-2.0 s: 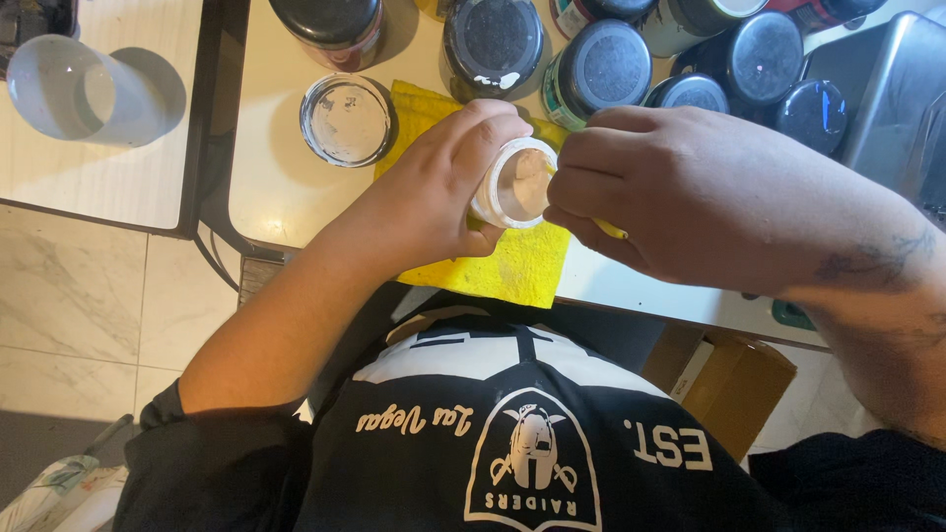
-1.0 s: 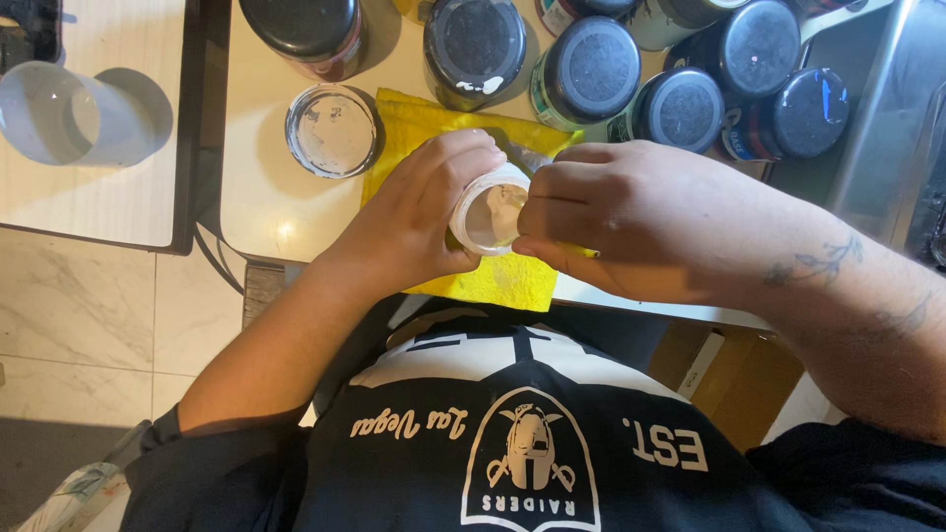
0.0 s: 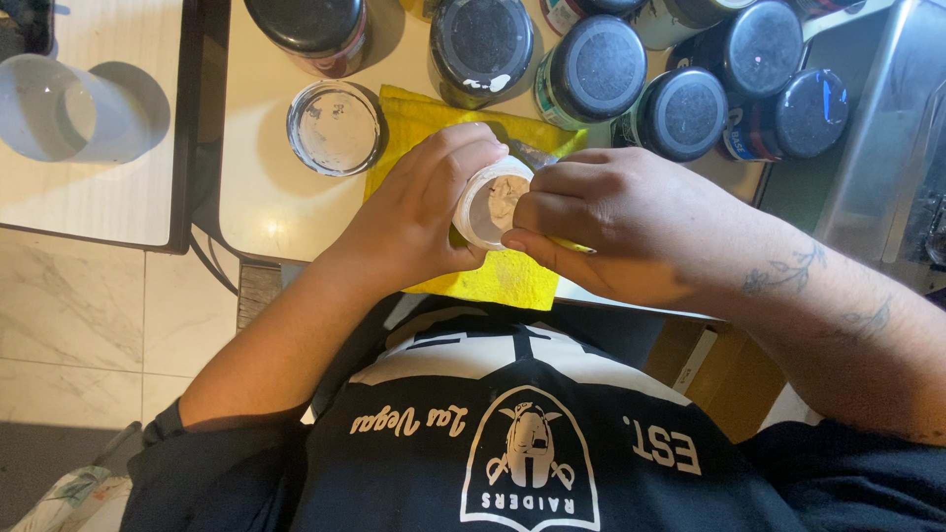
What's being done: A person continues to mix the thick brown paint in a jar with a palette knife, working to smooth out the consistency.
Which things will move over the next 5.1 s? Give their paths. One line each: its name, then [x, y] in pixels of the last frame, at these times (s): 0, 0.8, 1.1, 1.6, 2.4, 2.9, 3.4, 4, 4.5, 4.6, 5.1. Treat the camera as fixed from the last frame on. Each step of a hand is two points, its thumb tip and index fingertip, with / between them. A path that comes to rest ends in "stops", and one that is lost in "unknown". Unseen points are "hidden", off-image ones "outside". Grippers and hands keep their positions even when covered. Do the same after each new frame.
small white jar of tan paint: [494, 205] [486, 193] [494, 198] [492, 190] [476, 192] [488, 189] [489, 194] [494, 195] [503, 194] stops
yellow plastic stirring tool: [559, 236] [546, 220] [575, 179] [552, 218] [520, 177] [560, 174] [546, 173] [551, 197] [483, 152] [476, 152] [465, 115]
metal palette knife: [535, 157] hidden hidden hidden hidden hidden hidden hidden [589, 201] [586, 201] [632, 220]
left hand: [498, 248]/[499, 153] [496, 245]/[494, 140] [497, 243]/[493, 144] [497, 243]/[490, 136] [488, 234]/[483, 133] [497, 240]/[484, 133] [505, 254]/[480, 147] [515, 242]/[500, 136] [506, 168]/[503, 136] [501, 176]/[498, 138] [489, 130]/[484, 118]
right hand: [509, 246]/[535, 230] [522, 220]/[518, 199] [535, 161]/[536, 199] [527, 231]/[528, 218] [488, 184]/[478, 178] [527, 167]/[531, 177] [529, 188]/[525, 175] [528, 204]/[518, 168] [612, 232]/[608, 202] [610, 238]/[612, 201] [660, 251]/[650, 227]

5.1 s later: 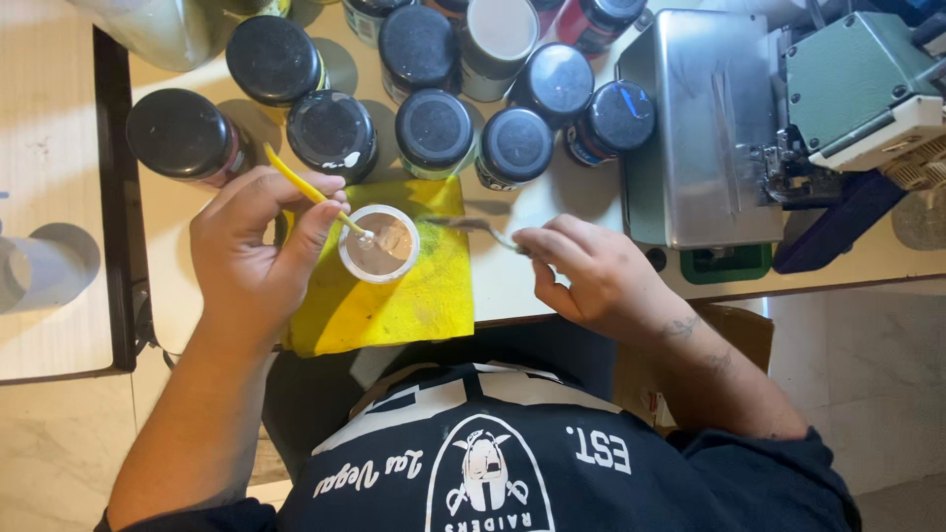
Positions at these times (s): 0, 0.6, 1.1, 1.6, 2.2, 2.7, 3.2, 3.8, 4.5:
yellow plastic stirring tool: [313, 194] [323, 179] [309, 172] [306, 170] [293, 167] [305, 176] [301, 189] [305, 167] [304, 165]
metal palette knife: [506, 239] [443, 225] [455, 233] [457, 234] [475, 251] [508, 250] [482, 239] [462, 226] [462, 226]
left hand: [336, 200]/[333, 192] [343, 195]/[337, 165] [331, 185]/[334, 168] [328, 181]/[331, 162] [316, 182]/[319, 164] [330, 192]/[330, 171] [317, 204]/[331, 170] [320, 186]/[334, 155] [312, 178]/[333, 150]
right hand: [539, 259]/[519, 241] [505, 240]/[458, 221] [520, 251]/[472, 230] [520, 252]/[466, 229] [536, 247]/[488, 246] [568, 252]/[526, 250] [539, 245]/[503, 228] [519, 233]/[474, 213] [518, 231]/[481, 213]

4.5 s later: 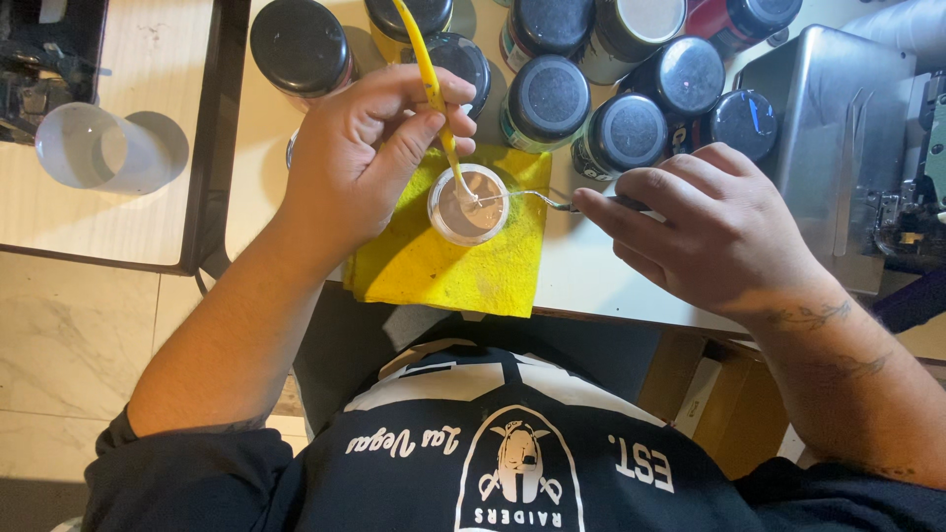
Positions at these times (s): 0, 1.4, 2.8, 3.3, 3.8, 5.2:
yellow plastic stirring tool: [436, 100] [424, 92] [448, 102] [453, 100] stops
metal palette knife: [556, 204] [550, 184] [555, 197] [563, 191] [553, 199] [556, 174]
left hand: [442, 115]/[466, 92] [433, 120]/[462, 129] [461, 129]/[477, 96] [464, 122]/[477, 92] [462, 118]/[478, 96] [468, 106]/[479, 78]
right hand: [611, 222]/[583, 194] [618, 178]/[584, 171] [615, 204]/[589, 193] [625, 198]/[599, 185] [609, 204]/[583, 191] [615, 188]/[583, 167]

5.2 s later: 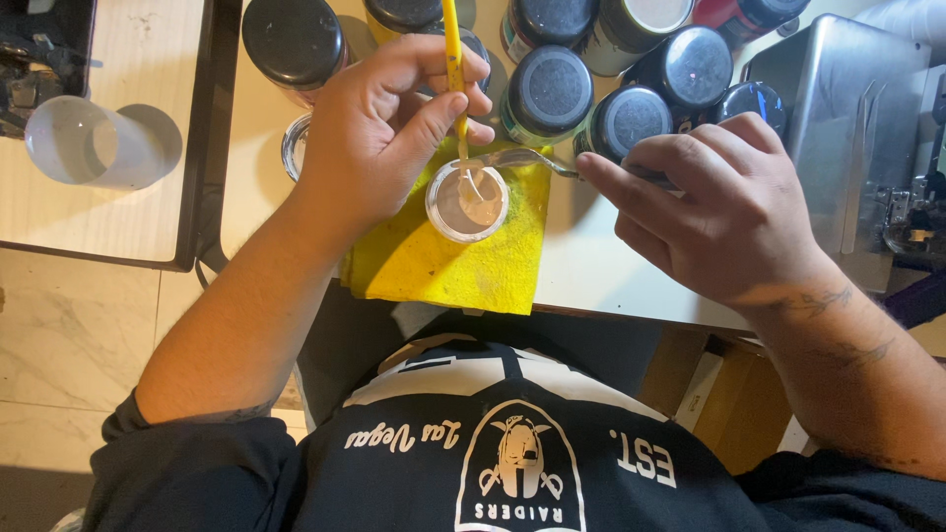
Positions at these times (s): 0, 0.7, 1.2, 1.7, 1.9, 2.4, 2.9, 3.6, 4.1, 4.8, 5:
yellow plastic stirring tool: [457, 92] [450, 92] [438, 91] [444, 97] [439, 98] [430, 99] [428, 110] [431, 115] [430, 104] [410, 118] [416, 116]
metal palette knife: [559, 168] [541, 195] [562, 211] [604, 212] [578, 219] [575, 195] [542, 174] [569, 192] [587, 205] [559, 178] [557, 189]
left hand: [467, 99]/[478, 69] [461, 95]/[472, 67] [446, 89]/[458, 61] [451, 99]/[470, 78] [439, 103]/[466, 99] [419, 54]/[433, 99] [399, 27]/[430, 95] [391, 26]/[425, 85] [419, 53]/[453, 74] [354, 6]/[379, 76] outside/[372, 70]
right hand: [619, 184]/[586, 162] [593, 190]/[564, 183] [599, 208]/[569, 210] [668, 212]/[635, 209] [640, 232]/[605, 209] [645, 193]/[612, 187] [596, 185]/[566, 167] [614, 176]/[590, 188] [653, 213]/[621, 194] [615, 168]/[595, 171] [610, 175]/[586, 176]

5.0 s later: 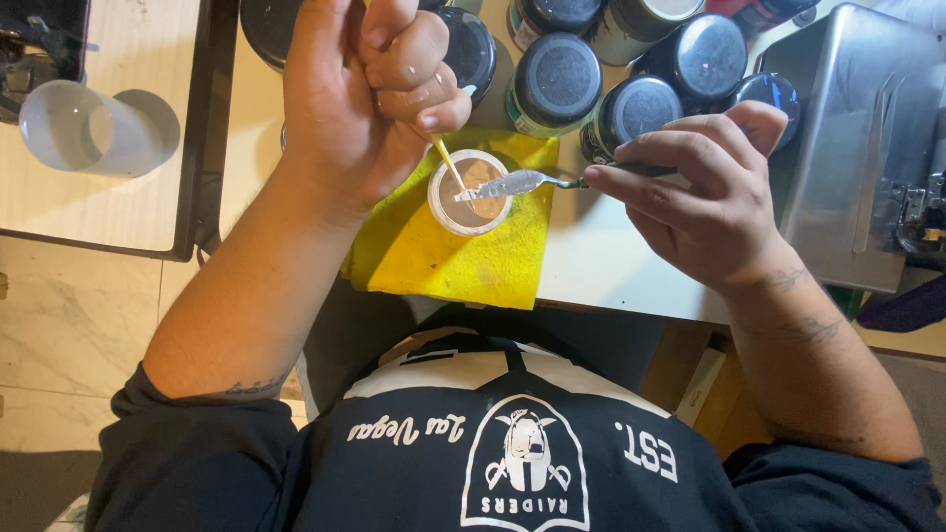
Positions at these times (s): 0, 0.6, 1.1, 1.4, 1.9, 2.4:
yellow plastic stirring tool: [420, 106] [414, 97] [419, 97] [415, 98] [430, 90] [436, 97]
metal palette knife: [563, 183] [587, 192] [555, 184] [564, 188] [616, 206] [613, 208]
left hand: outside/[374, 57] outside/[352, 65] outside/[371, 70] outside/[366, 61] outside/[400, 42] [433, 53]/[467, 55]
right hand: [617, 169]/[594, 171] [636, 183]/[612, 178] [615, 179]/[582, 174] [618, 178]/[590, 181] [682, 203]/[649, 197] [651, 236]/[634, 199]

